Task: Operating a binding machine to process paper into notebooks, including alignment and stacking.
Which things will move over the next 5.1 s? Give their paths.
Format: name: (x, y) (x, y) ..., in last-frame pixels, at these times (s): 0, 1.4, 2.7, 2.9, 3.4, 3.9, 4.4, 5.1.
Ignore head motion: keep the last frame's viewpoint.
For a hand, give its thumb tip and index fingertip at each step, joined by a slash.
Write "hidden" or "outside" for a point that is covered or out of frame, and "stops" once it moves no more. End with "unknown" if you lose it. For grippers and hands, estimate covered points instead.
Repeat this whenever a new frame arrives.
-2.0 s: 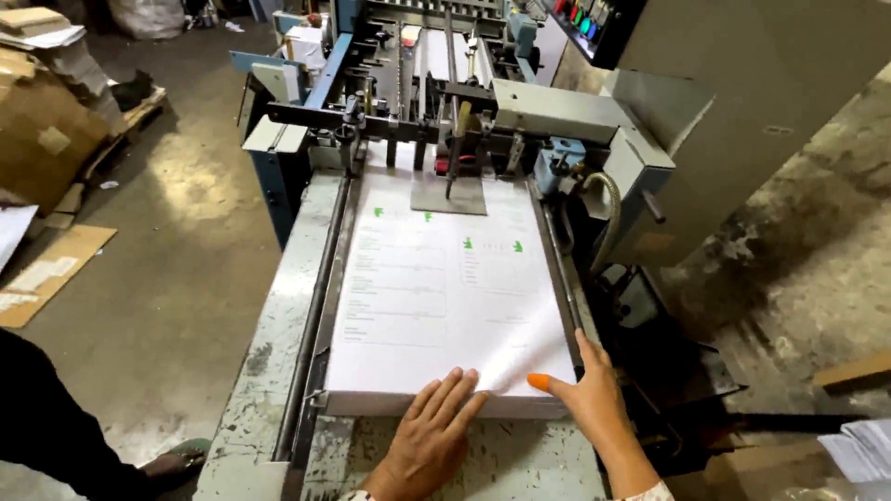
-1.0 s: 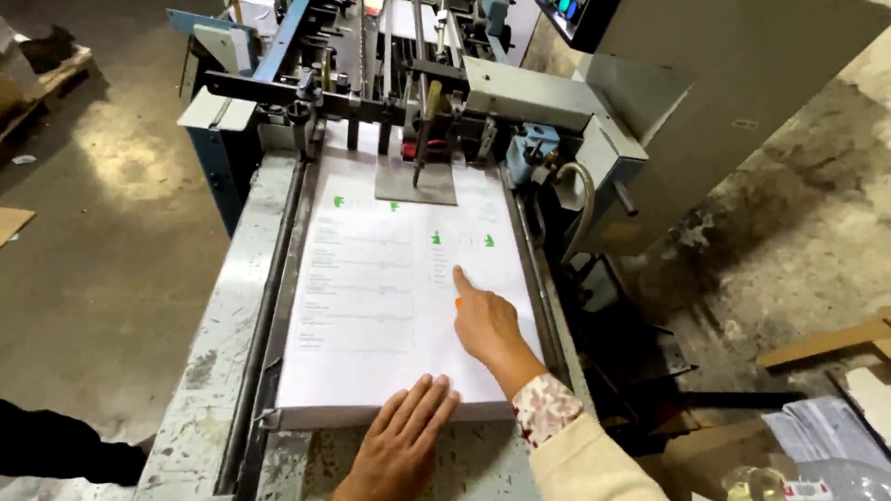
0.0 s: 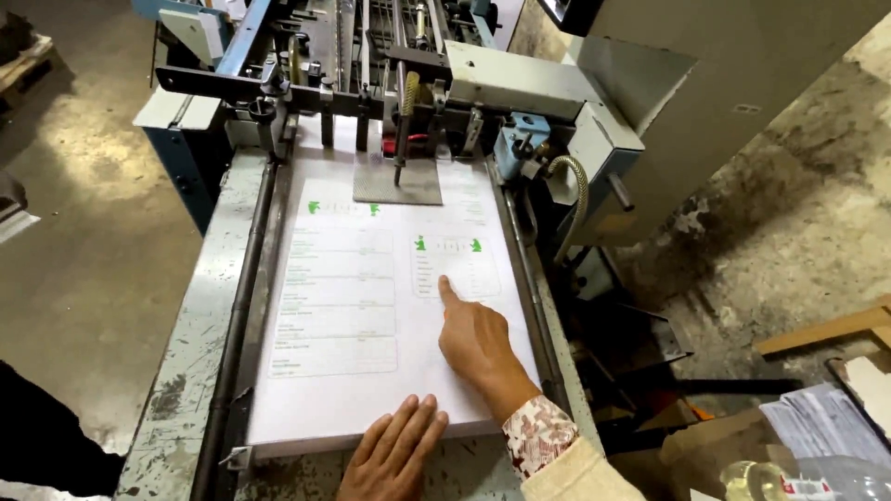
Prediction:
stack of white printed sheets: (390, 292) (389, 293) (390, 294) (390, 294) (390, 293) (390, 293) (403, 297) (408, 298)
left hand: (417, 457)/(445, 413) (434, 448)/(446, 410) (442, 444)/(446, 414) (440, 438)/(446, 413) (428, 451)/(444, 413) (415, 451)/(443, 414) (409, 452)/(451, 420) (407, 448)/(444, 415)
right hand: (461, 316)/(446, 278) (466, 325)/(453, 279) (465, 312)/(466, 278) (495, 317)/(486, 278) (496, 313)/(485, 275) (482, 346)/(505, 291) (502, 403)/(559, 338) (507, 397)/(555, 340)

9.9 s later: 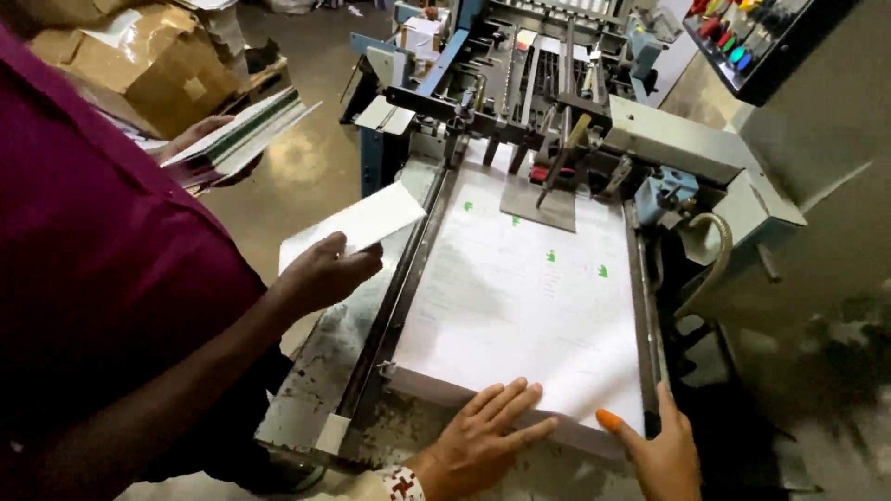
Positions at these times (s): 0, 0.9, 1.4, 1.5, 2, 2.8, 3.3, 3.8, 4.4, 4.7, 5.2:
left hand: (499, 438)/(552, 421) (509, 436)/(546, 414) (513, 442)/(549, 409) (523, 454)/(548, 408) (515, 436)/(550, 416) (518, 439)/(552, 417) (511, 432)/(547, 409) (506, 436)/(553, 420) (509, 433)/(547, 408) (507, 435)/(549, 406) (505, 441)/(553, 421)

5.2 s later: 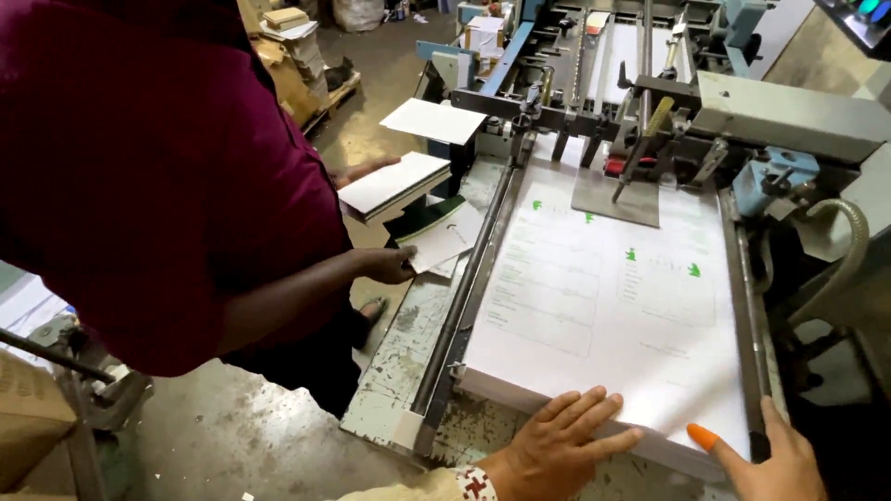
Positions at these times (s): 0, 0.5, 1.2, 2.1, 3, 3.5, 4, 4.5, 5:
left hand: (582, 449)/(636, 432) (581, 442)/(622, 418) (584, 443)/(633, 425) (581, 445)/(629, 420) (581, 443)/(631, 422) (573, 435)/(637, 431) (575, 440)/(629, 419) (575, 441)/(636, 430) (573, 438)/(632, 417)

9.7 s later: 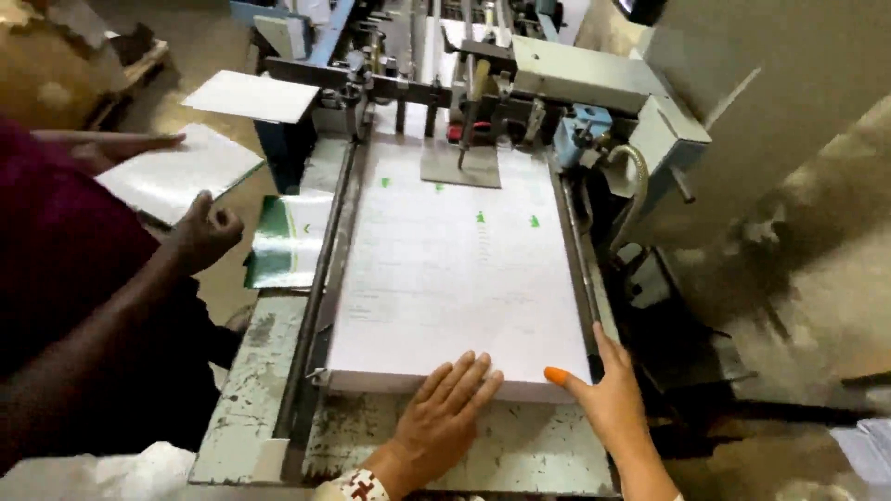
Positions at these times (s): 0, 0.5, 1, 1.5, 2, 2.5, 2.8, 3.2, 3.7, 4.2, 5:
left hand: (456, 409)/(500, 377) (466, 406)/(498, 376) (474, 407)/(499, 372) (457, 398)/(494, 372) (457, 404)/(496, 378) (456, 405)/(494, 371) (453, 400)/(495, 371) (455, 402)/(496, 371) (492, 423)/(501, 380) (489, 418)/(493, 373) (479, 415)/(491, 369)

